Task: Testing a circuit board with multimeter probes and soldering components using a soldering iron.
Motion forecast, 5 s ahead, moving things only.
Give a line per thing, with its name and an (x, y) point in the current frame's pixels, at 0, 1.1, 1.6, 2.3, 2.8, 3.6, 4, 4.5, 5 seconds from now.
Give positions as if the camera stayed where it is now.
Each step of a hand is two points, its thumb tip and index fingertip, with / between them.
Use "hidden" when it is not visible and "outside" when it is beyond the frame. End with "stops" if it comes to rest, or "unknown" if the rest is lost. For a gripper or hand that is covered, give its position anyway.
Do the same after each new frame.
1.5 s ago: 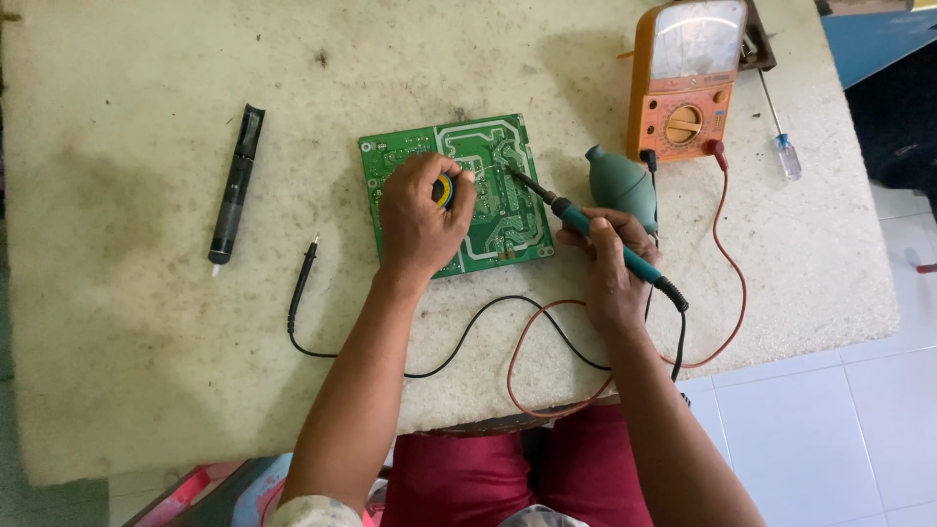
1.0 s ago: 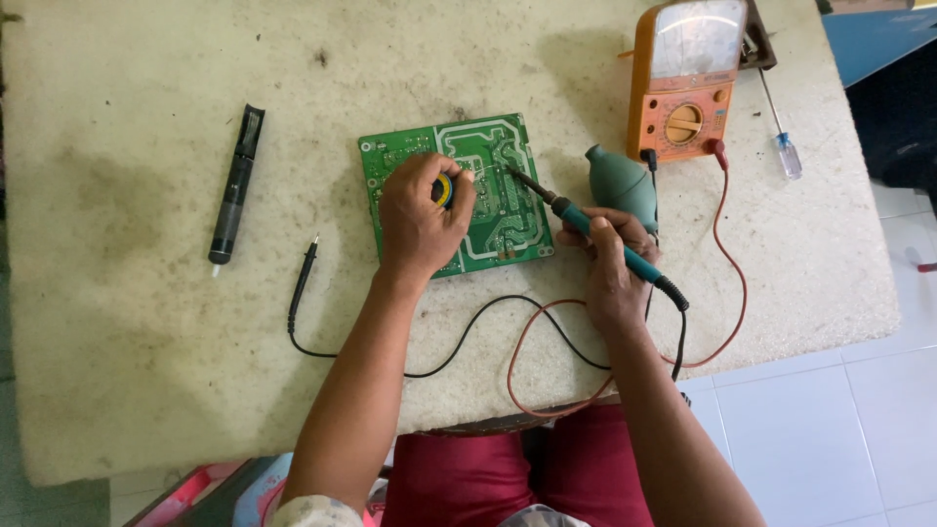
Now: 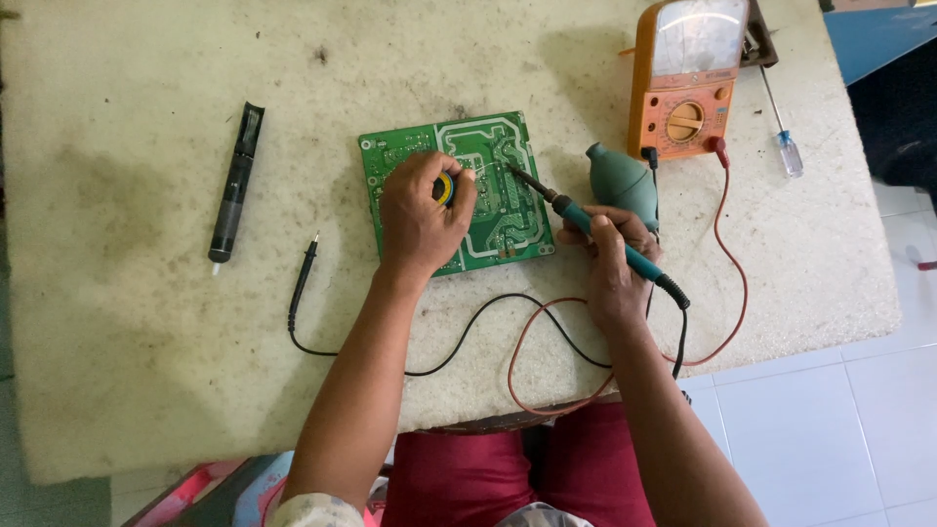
teal soldering iron: (593, 228) (601, 235) (603, 236) (603, 236) (616, 241) stops
yellow and blue solder wire spool: (442, 189) (442, 192) (442, 192) (445, 192) (458, 196) stops
left hand: (468, 169)/(461, 178) (467, 176)/(460, 185) (466, 177)/(459, 184) (469, 177)/(461, 185) (488, 181)/(480, 186) (489, 180)/(481, 188) stops
right hand: (602, 221)/(581, 213) (609, 228)/(589, 220) (611, 227)/(592, 219) (610, 228)/(591, 220) (626, 234)/(610, 226) (623, 233)/(604, 226) (620, 233)/(603, 226) (627, 234)/(607, 225) (626, 238)/(609, 230)

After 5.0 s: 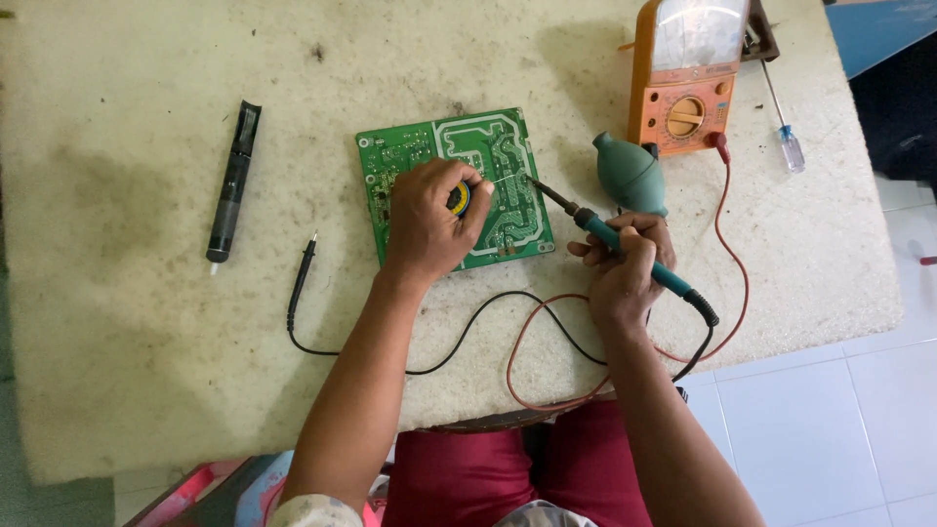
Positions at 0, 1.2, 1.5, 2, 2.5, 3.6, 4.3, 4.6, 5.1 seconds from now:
teal soldering iron: (615, 242) (616, 243) (616, 243) (614, 242) (608, 241) (608, 242) (618, 258) (614, 259) (596, 280)
right hand: (627, 235)/(609, 228) (626, 238)/(610, 232) (626, 237)/(609, 231) (627, 237)/(609, 230) (620, 235)/(601, 229) (619, 234)/(600, 229) (623, 244)/(615, 242) (621, 245)/(608, 240) (582, 261)/(578, 253)

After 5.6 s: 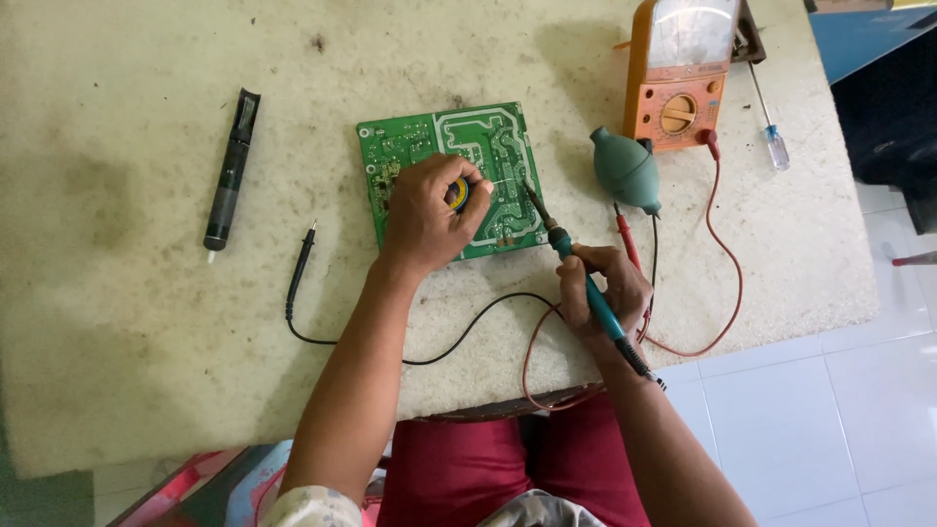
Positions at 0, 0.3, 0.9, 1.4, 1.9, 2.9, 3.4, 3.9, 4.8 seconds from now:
right hand: (574, 256)/(571, 252) (574, 256)/(571, 252) (588, 256)/(582, 244) (571, 257)/(569, 246) (571, 256)/(567, 250) (594, 254)/(588, 247) (595, 256)/(588, 250) (592, 256)/(583, 250) (598, 265)/(590, 260)

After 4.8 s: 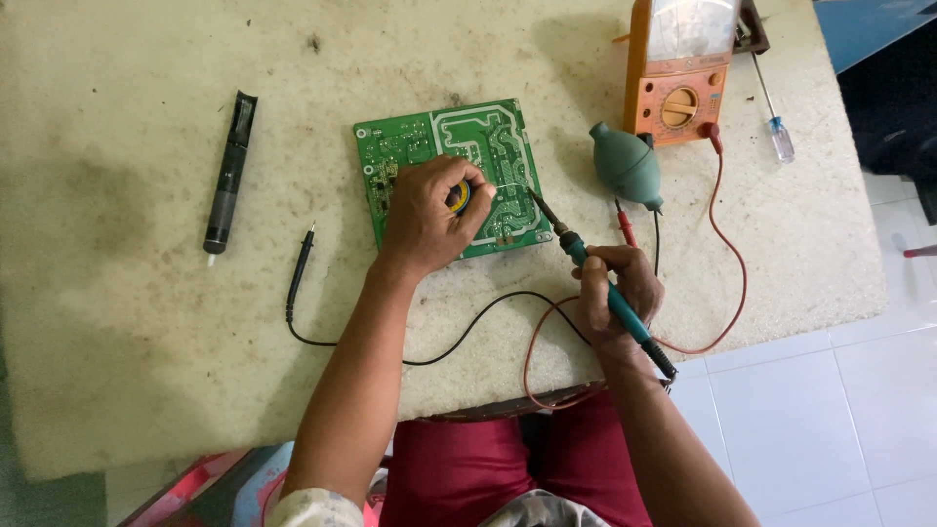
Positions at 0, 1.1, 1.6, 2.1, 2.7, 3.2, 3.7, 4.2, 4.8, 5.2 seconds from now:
teal soldering iron: (597, 277) (592, 276) (590, 276) (602, 277) (602, 284) (602, 285) (612, 285) (610, 285) (609, 286) (623, 287)
left hand: (491, 182)/(480, 193) (474, 183)/(465, 189) (475, 180)/(466, 188) (471, 181)/(462, 187) (477, 189)/(470, 196) (480, 188)/(471, 199) (482, 187)/(476, 200) (494, 191)/(484, 201) stops
right hand: (598, 262)/(590, 257) (590, 260)/(581, 255) (587, 261)/(579, 256) (603, 260)/(592, 256) (603, 271)/(590, 262) (600, 273)/(586, 266) (613, 272)/(600, 265) (609, 271)/(598, 264) (606, 272)/(593, 267) (624, 275)/(614, 264)

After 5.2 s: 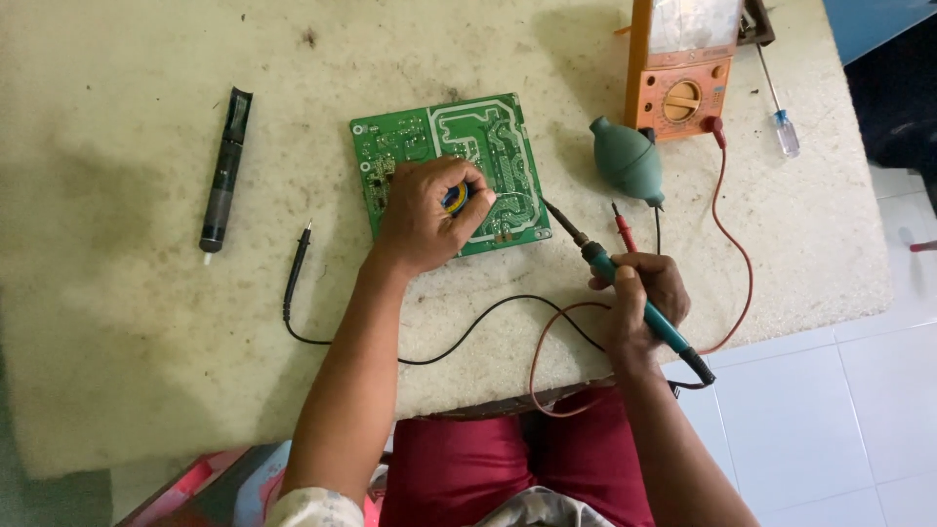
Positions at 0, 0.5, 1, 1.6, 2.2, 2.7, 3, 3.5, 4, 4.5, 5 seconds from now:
teal soldering iron: (624, 284) (619, 285) (619, 286) (619, 287) (619, 287) (613, 284) (611, 285) (610, 286) (599, 279) (595, 277) (605, 283)
yellow and blue solder wire spool: (455, 198) (457, 199) (459, 199) (456, 199) (457, 201) (448, 198) (449, 198) (449, 198) (436, 190) stops
left hand: (490, 189)/(480, 201) (492, 194)/(482, 203) (493, 197)/(483, 205) (493, 195)/(483, 205) (493, 198)/(483, 205) (479, 194)/(472, 202) (477, 192)/(471, 202) (479, 193)/(473, 203) (467, 186)/(460, 194) stops
right hand: (624, 272)/(614, 261) (618, 272)/(607, 265) (613, 274)/(606, 265) (618, 273)/(608, 264) (616, 274)/(606, 267) (611, 270)/(599, 264) (608, 272)/(596, 265) (607, 271)/(596, 266) (597, 265)/(582, 256) (592, 265)/(579, 256) (608, 269)/(594, 259)

